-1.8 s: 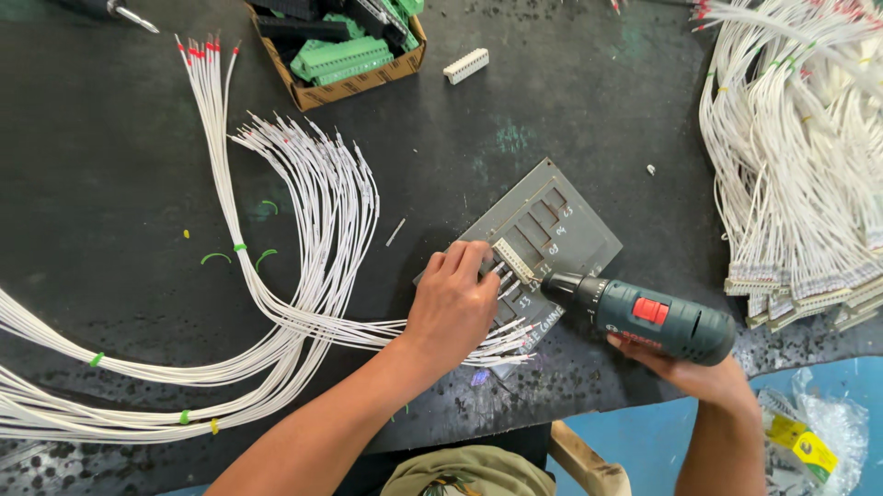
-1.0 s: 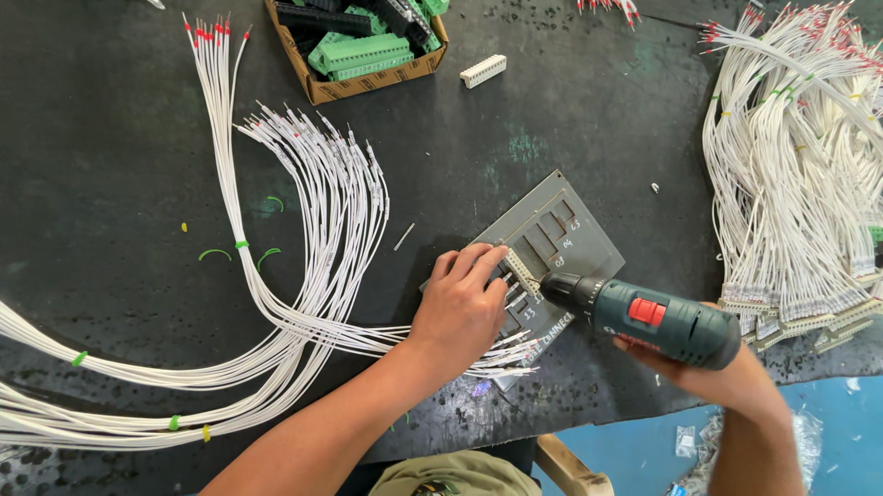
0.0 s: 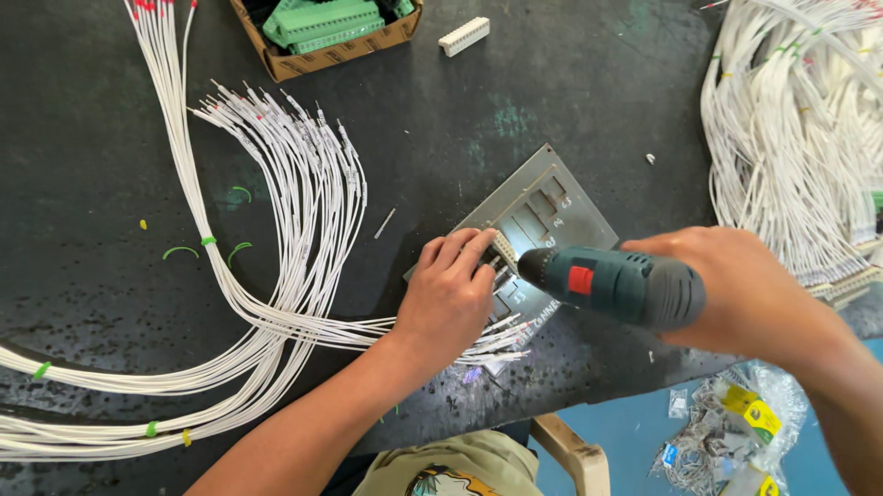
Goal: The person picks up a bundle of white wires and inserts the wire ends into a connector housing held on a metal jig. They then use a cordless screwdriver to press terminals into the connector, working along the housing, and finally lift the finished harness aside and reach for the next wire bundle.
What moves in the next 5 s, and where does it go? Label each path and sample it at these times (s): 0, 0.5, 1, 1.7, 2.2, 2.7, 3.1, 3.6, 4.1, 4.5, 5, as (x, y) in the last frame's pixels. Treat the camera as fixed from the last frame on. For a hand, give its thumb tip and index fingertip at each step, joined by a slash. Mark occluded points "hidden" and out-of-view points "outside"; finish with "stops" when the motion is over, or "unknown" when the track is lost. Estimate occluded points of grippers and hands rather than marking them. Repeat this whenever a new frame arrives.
teal cordless screwdriver: (607, 282) (628, 291) (605, 281) (613, 292) (615, 302) (620, 306) (621, 305) (618, 305) (638, 312) (633, 309) (607, 292)
left hand: (485, 292)/(485, 280) (490, 333)/(487, 327) (502, 304)/(497, 302) (492, 309)/(483, 307) (488, 303)/(476, 308) (485, 305)/(480, 310) (484, 308)/(481, 310) (492, 303)/(489, 297) (498, 296)/(494, 290) (492, 299)/(492, 294) (493, 301)/(490, 295)
right hand: (647, 326)/(627, 270) (605, 318)/(607, 297) (586, 308)/(593, 283) (589, 316)/(598, 298) (593, 324)/(601, 306) (597, 326)/(603, 309) (595, 325)/(603, 309) (593, 327)/(598, 311) (613, 344)/(620, 324) (642, 345)/(632, 311) (646, 327)/(620, 277)

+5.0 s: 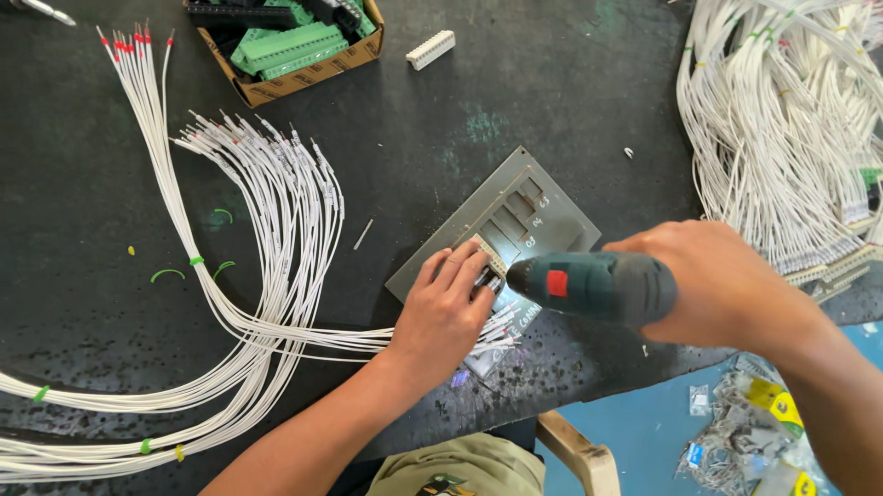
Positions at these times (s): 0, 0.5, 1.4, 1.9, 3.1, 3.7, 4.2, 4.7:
teal cordless screwdriver: (590, 285) (626, 288) (617, 280) (619, 290) (636, 303) stops
left hand: (480, 303)/(477, 296) (489, 326)/(479, 323) (494, 318)/(484, 314) (490, 308)/(484, 304) (445, 271)/(438, 276) (462, 290)/(451, 293) (463, 291)/(453, 294) (462, 290)/(461, 294)
right hand: (631, 318)/(602, 269) (605, 322)/(603, 297) (598, 309)/(602, 281) (598, 315)/(604, 282) (604, 324)/(613, 303) stops

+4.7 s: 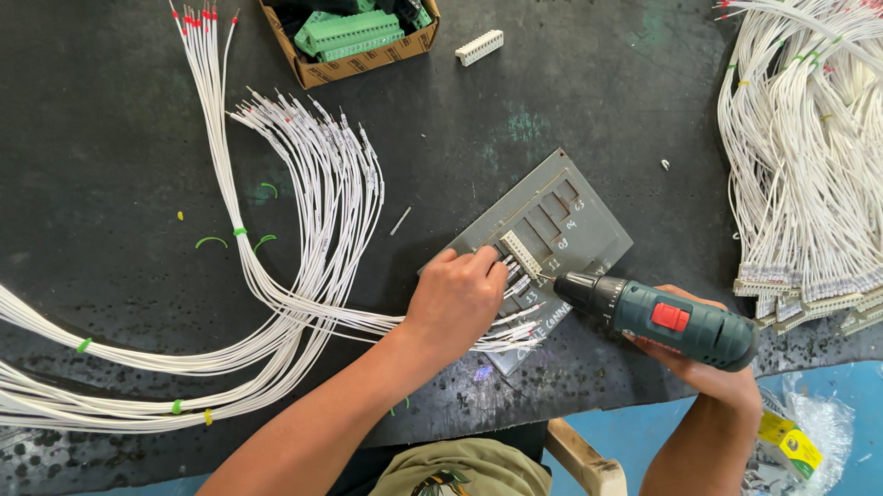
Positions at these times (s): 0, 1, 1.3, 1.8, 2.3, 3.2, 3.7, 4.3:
teal cordless screwdriver: (664, 321) (642, 300) (637, 293) (606, 275) (630, 288) (620, 293) (621, 299) (631, 302)
left hand: (489, 286)/(488, 290) (497, 285)/(498, 277) (497, 289)/(496, 279) (493, 292)/(493, 281) (513, 324)/(507, 315) (512, 333)/(512, 326) (514, 316)/(500, 317) (469, 271)/(459, 276)
right hand: (631, 339)/(638, 312) (623, 334)/(625, 311) (639, 327)/(637, 296) (646, 314)/(617, 260) (605, 320)/(606, 298) stops

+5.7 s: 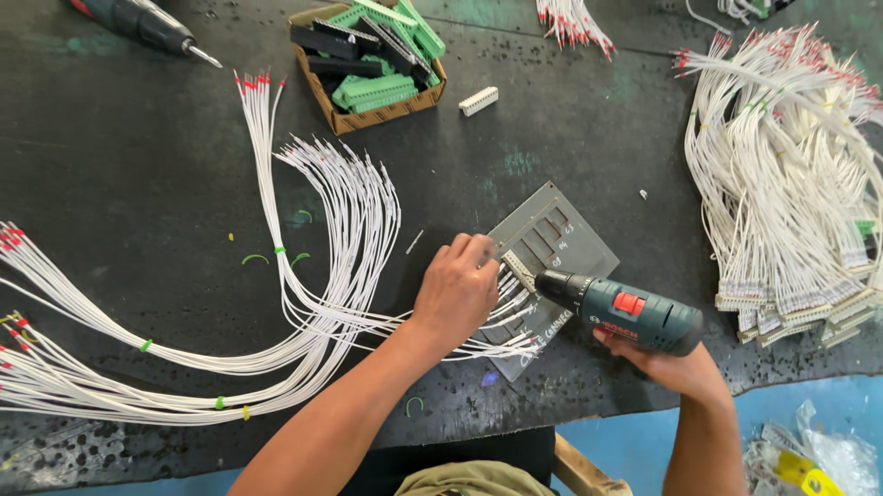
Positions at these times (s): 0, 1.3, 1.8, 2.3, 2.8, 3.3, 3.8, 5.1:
teal cordless screwdriver: (625, 310) (569, 258) (588, 270) (591, 289) (592, 291) (595, 294) (599, 293) (613, 302)
left hand: (490, 284)/(488, 280) (487, 287)/(491, 280) (491, 288)/(492, 277) (515, 331)/(505, 323) (509, 329)/(504, 324) (507, 327)/(502, 322) (506, 321)/(501, 318) (492, 300)/(483, 307)
right hand: (607, 343)/(604, 326) (597, 287)/(599, 264) (588, 306)/(593, 282) (577, 319)/(582, 300) (577, 320)/(583, 301) (580, 323)/(587, 302) (583, 323)/(588, 302) (593, 329)/(596, 309)

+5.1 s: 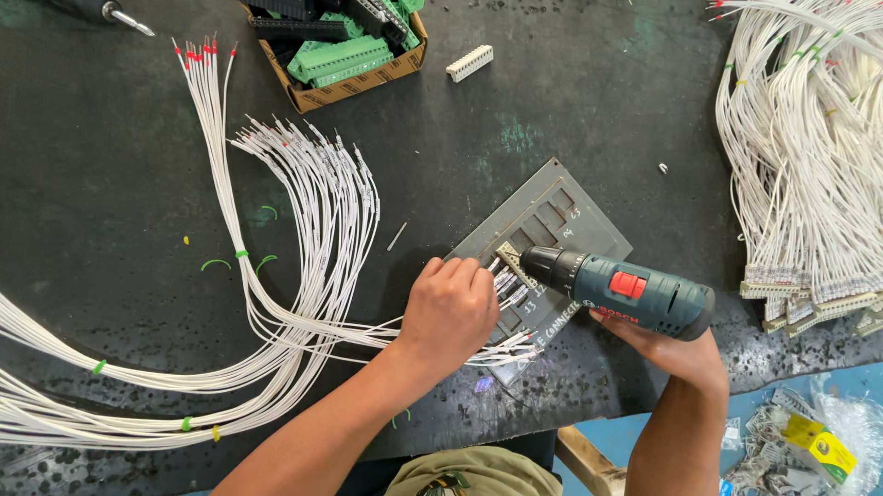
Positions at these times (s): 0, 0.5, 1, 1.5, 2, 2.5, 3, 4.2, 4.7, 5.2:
teal cordless screwdriver: (624, 289) (624, 288) (624, 277) (642, 292) (631, 292) (599, 269) (617, 276) (603, 277) (609, 283) (614, 292)
left hand: (488, 292)/(478, 300) (492, 293)/(482, 301) (495, 286)/(486, 292) (496, 285)/(489, 291) (495, 288)/(488, 296) (492, 290)/(486, 296) (512, 360)/(506, 338) (508, 312)/(506, 301) (510, 304)/(506, 302) (505, 315)/(497, 317)
right hand: (601, 318)/(605, 297) (601, 318)/(606, 297) (604, 321)/(605, 300) (619, 331)/(620, 312) (625, 331)/(618, 302) (620, 305)/(620, 271) (604, 312)/(599, 288) (594, 308)/(593, 291) (597, 312)/(599, 294) (594, 319)/(601, 302)

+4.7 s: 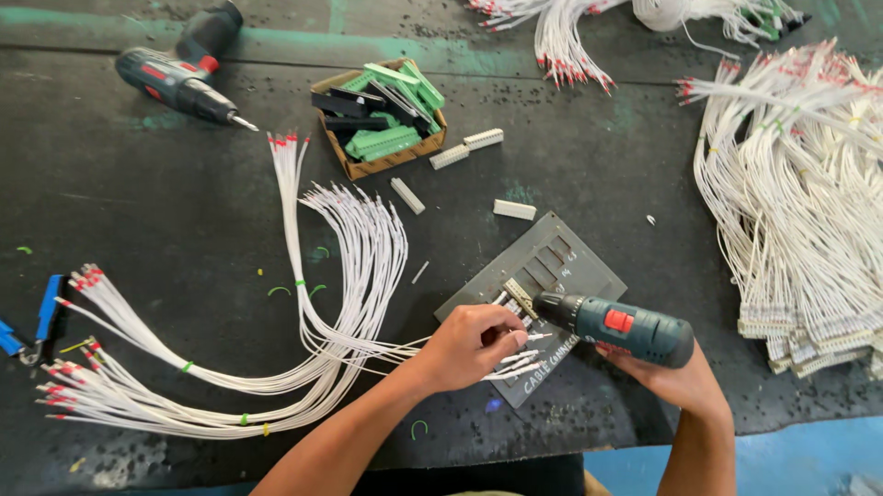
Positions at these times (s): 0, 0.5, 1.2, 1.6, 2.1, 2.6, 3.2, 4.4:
teal cordless screwdriver: (617, 327) (619, 332) (623, 336) (627, 341) (636, 343) (639, 345) (642, 347) (634, 344)
left hand: (520, 337)/(517, 336) (516, 347)/(509, 351) (517, 337)/(509, 335) (504, 317)/(503, 315) (490, 318)/(485, 320) (496, 326)/(488, 324) (490, 329)/(493, 326) (498, 318)/(494, 321)
right hand: (607, 354)/(608, 337) (602, 358)/(608, 342) (607, 363)/(612, 344) (610, 366)/(614, 344) (614, 365)/(616, 345) (616, 367)/(618, 348) stops

